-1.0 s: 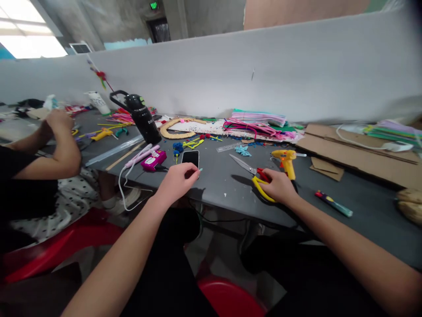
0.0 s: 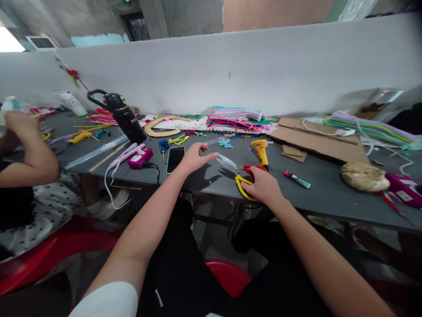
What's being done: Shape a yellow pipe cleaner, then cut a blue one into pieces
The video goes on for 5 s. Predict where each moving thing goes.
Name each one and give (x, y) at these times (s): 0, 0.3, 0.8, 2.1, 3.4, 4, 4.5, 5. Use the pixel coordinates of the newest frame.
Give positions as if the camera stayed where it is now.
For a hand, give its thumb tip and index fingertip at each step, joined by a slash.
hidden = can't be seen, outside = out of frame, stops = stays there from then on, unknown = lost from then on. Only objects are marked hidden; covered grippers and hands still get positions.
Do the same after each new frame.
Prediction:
scissors with red and yellow handles: (238, 173) (240, 174) (246, 172) (247, 171) (246, 176) stops
left hand: (216, 154)/(207, 151) (214, 155)/(208, 151) (216, 149)/(217, 148) (211, 160)/(212, 158) (214, 163)/(214, 163) stops
right hand: (243, 181)/(247, 175) (245, 184)/(249, 177) (250, 181)/(255, 177) (249, 181)/(255, 178) (248, 185)/(251, 182) stops

